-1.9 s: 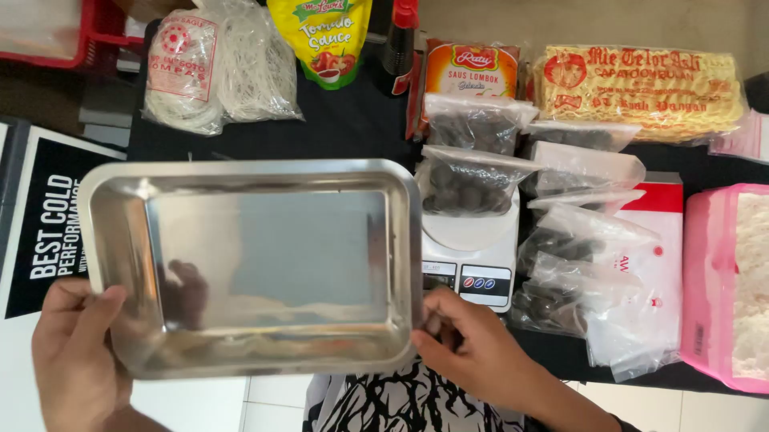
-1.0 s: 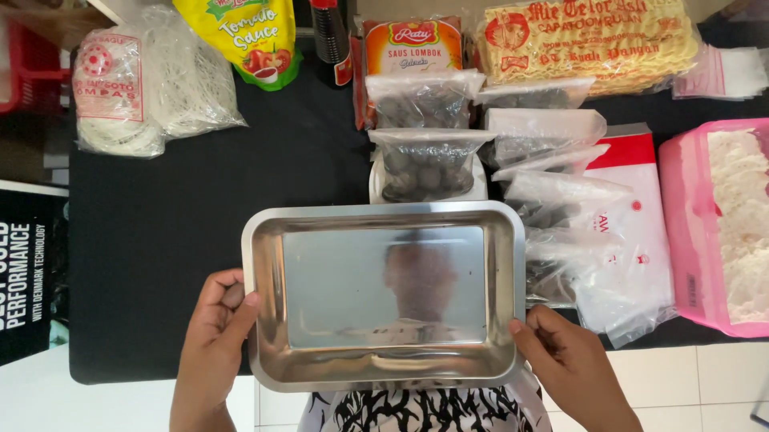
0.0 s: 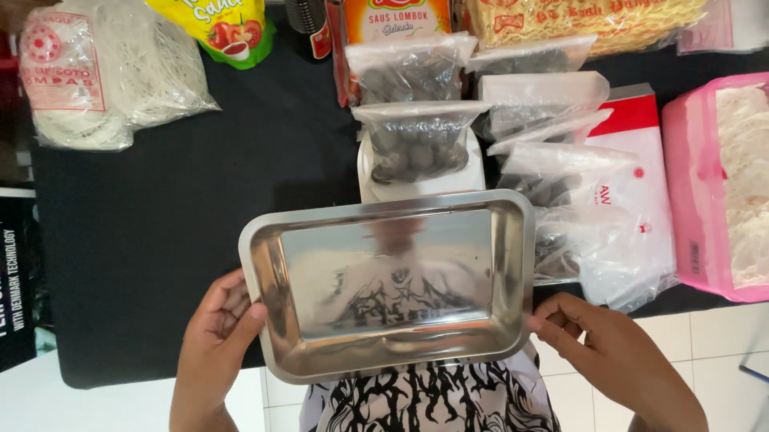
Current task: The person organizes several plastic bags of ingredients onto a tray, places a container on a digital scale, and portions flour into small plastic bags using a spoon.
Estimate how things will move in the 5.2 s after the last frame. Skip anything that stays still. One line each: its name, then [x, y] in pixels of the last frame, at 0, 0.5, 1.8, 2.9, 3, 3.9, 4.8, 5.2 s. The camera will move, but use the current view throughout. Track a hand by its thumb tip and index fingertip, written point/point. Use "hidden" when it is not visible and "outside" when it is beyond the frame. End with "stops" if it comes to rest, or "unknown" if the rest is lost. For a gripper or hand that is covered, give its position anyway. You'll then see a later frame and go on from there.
clear bag of dark balls: [418, 144] [418, 144] [475, 233] [467, 323] [458, 323] [472, 323] stops
clear bag of dark balls: [408, 72] [408, 72] [408, 72] [408, 72] [408, 72] [408, 87] [430, 166] [450, 224]
left hand: [261, 305]/[257, 268] [289, 187]/[297, 163] [416, 227]/[430, 215] [441, 342]/[440, 303] [446, 344]/[442, 303] [356, 55]/[362, 56] [361, 178]/[364, 179] [381, 234]/[388, 229]
right hand: [535, 322]/[541, 340] [541, 162]/[516, 135] [541, 224]/[530, 207] [498, 343]/[482, 295] [472, 333]/[468, 297] [522, 275]/[501, 256] [538, 144]/[541, 80] [526, 199]/[507, 198]

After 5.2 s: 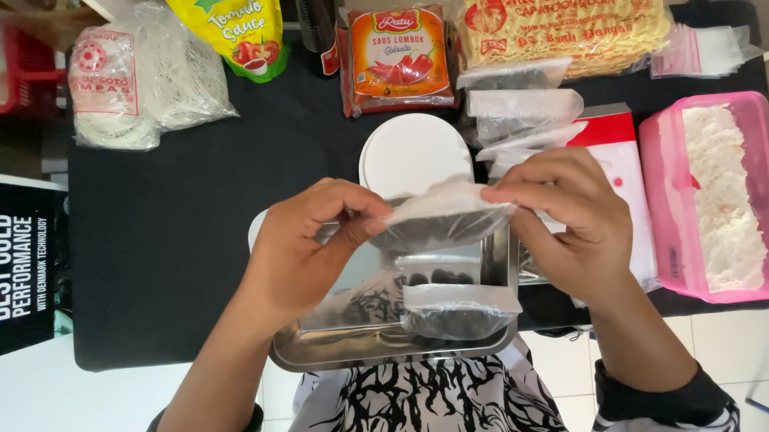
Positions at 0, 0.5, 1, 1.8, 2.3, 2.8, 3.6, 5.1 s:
clear bag of dark balls: [460, 312] [460, 312] [460, 312] [460, 312] [460, 312] [437, 313] [465, 319] [465, 319]
clear bag of dark balls: [442, 216] [462, 260] [458, 258] [464, 273] [463, 261] [465, 259] [475, 274] [487, 268]
clear bag of dark balls: [558, 225] [558, 225] [558, 225] [558, 225] [558, 225] [558, 225] [558, 225] [552, 241]
left hand: [381, 221]/[386, 216] [410, 258]/[418, 247] [394, 266]/[419, 246] [406, 271]/[427, 258] [412, 304]/[432, 253] [422, 269]/[442, 247] [433, 298]/[451, 275] [463, 307]/[469, 278]
right hand: [508, 196]/[490, 191] [522, 249]/[509, 244] [517, 252]/[508, 247] [529, 263]/[512, 260] [514, 316]/[509, 285] [459, 340]/[446, 314] [503, 290]/[492, 270] [589, 251]/[572, 227]

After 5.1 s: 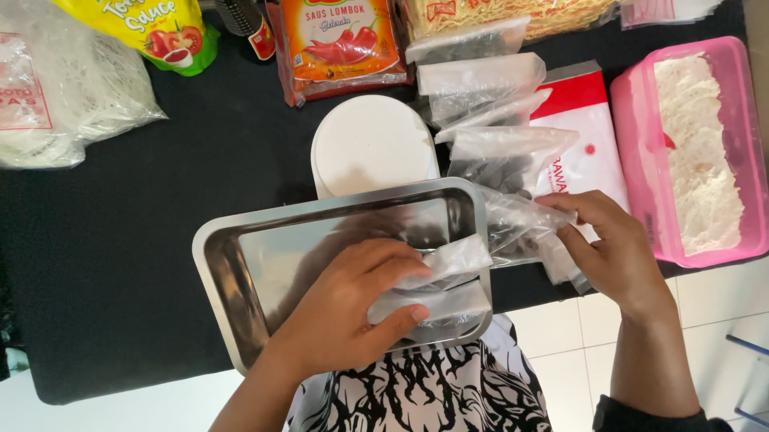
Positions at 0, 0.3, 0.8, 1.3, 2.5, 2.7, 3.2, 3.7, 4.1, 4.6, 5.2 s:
clear bag of dark balls: [447, 264] [446, 265] [440, 269] [441, 263] [423, 266] stops
clear bag of dark balls: [519, 223] [539, 224] [571, 205] [433, 231] [419, 236] [425, 235] [410, 235] [416, 232] [422, 230] [413, 237] [409, 227]
left hand: [423, 310]/[431, 274] [420, 315]/[430, 275] [413, 315]/[423, 274] [406, 319]/[419, 278] [343, 243]/[367, 233] [366, 248]/[379, 235] [352, 239]/[354, 217] [352, 233]/[348, 218] [372, 254]/[387, 232] [363, 247]/[382, 233] [359, 269]/[359, 208]
right hand: [562, 226]/[543, 202] [597, 220]/[581, 212] [635, 175]/[627, 167] [478, 199]/[459, 193] [490, 205]/[470, 199] [496, 203]/[468, 197] [477, 228]/[463, 186] [476, 200]/[471, 161] [471, 188]/[462, 172] [467, 234]/[445, 215] [544, 180]/[522, 162]

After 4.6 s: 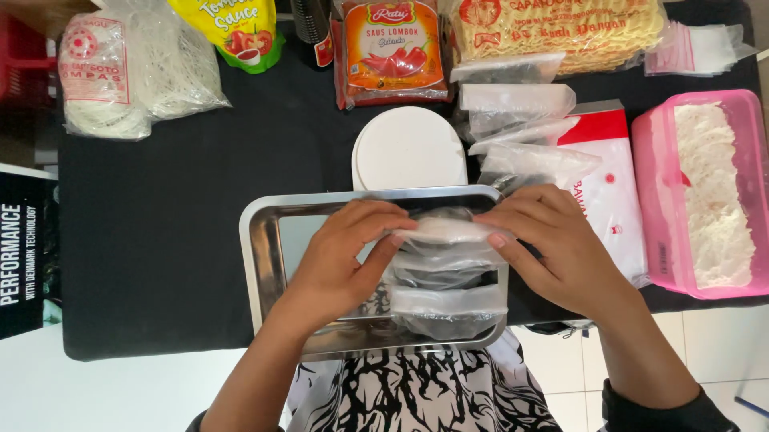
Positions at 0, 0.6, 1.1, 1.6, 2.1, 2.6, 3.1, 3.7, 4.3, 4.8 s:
clear bag of dark balls: [535, 167] [535, 167] [541, 177] [604, 193] [541, 242] [457, 260] [440, 258] [317, 309] [343, 337] [336, 339]
left hand: [399, 236]/[417, 226] [395, 255]/[400, 201] [367, 240]/[375, 205] [368, 238]/[383, 219] [413, 258]/[433, 216] [390, 242]/[398, 224] [357, 258]/[360, 250] [264, 332]/[271, 315] [301, 349]/[315, 333] [286, 350]/[308, 332]
right hand: [495, 237]/[475, 219] [569, 195]/[550, 178] [583, 180]/[580, 147] [655, 176]/[657, 174] [637, 233]/[642, 227] [550, 239]/[538, 232] [540, 242]/[545, 190] [390, 320]/[375, 290] [404, 358]/[396, 341] [382, 338]/[386, 333]

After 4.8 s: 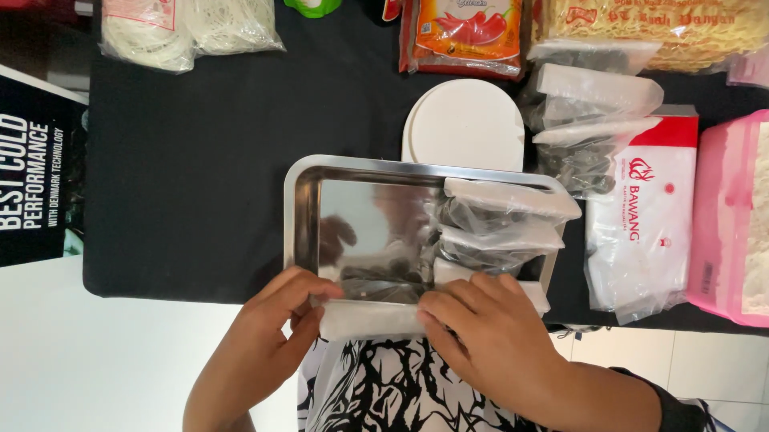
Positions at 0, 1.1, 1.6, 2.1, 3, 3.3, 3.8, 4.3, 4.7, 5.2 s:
clear bag of dark balls: [585, 155] [585, 155] [592, 168] [651, 166] [387, 237] [369, 275] [368, 273] [369, 274] [376, 271] [378, 272]
left hand: [319, 313]/[343, 297] [340, 290]/[350, 268] [328, 275]/[339, 254] [350, 273]/[361, 245] [315, 246]/[326, 233] [313, 295]/[326, 280] [335, 283]/[340, 250] [329, 279]/[336, 268] [347, 281]/[356, 254] [327, 265]/[334, 228]
right hand: [423, 315]/[426, 311] [658, 144]/[673, 106] [636, 169]/[648, 150] [718, 166]/[707, 173] [451, 246]/[438, 211] [422, 286]/[400, 268] [411, 285]/[400, 254] [402, 294]/[398, 265] [418, 281]/[410, 271] [648, 170]/[636, 159]

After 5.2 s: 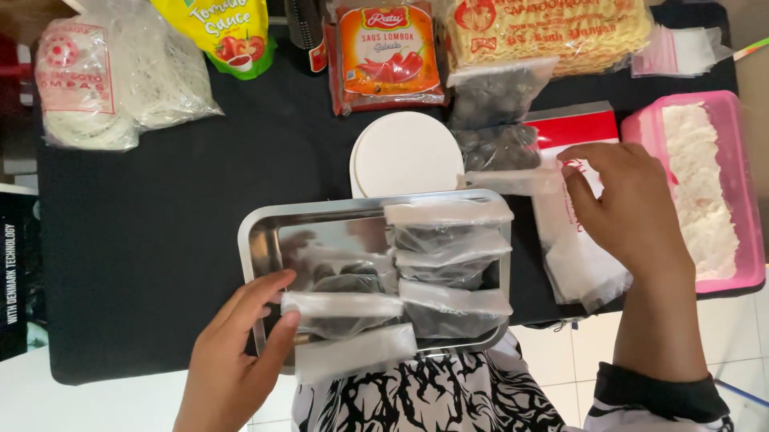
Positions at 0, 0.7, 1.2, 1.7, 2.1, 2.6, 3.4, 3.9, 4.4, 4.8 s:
clear bag of dark balls: [505, 157] [507, 168] [561, 152] [532, 211] [346, 274] [330, 295] [326, 285] [327, 282] [326, 278] [336, 278]
left hand: [290, 314]/[295, 275] [289, 312]/[290, 277] [309, 291]/[311, 260] [408, 309]/[348, 207] [257, 273]/[262, 273] [281, 310]/[275, 288] [267, 303]/[287, 289] [284, 289]/[288, 275] [285, 284]/[295, 277] [322, 303]/[318, 265]
right hand: [572, 171]/[561, 162] [550, 213]/[539, 199] [615, 141]/[609, 137] [639, 202]/[613, 184] [430, 236]/[382, 231] [402, 302]/[382, 275] [386, 315]/[371, 273] [385, 281]/[379, 274] [367, 274]/[366, 268] [377, 284]/[363, 273]

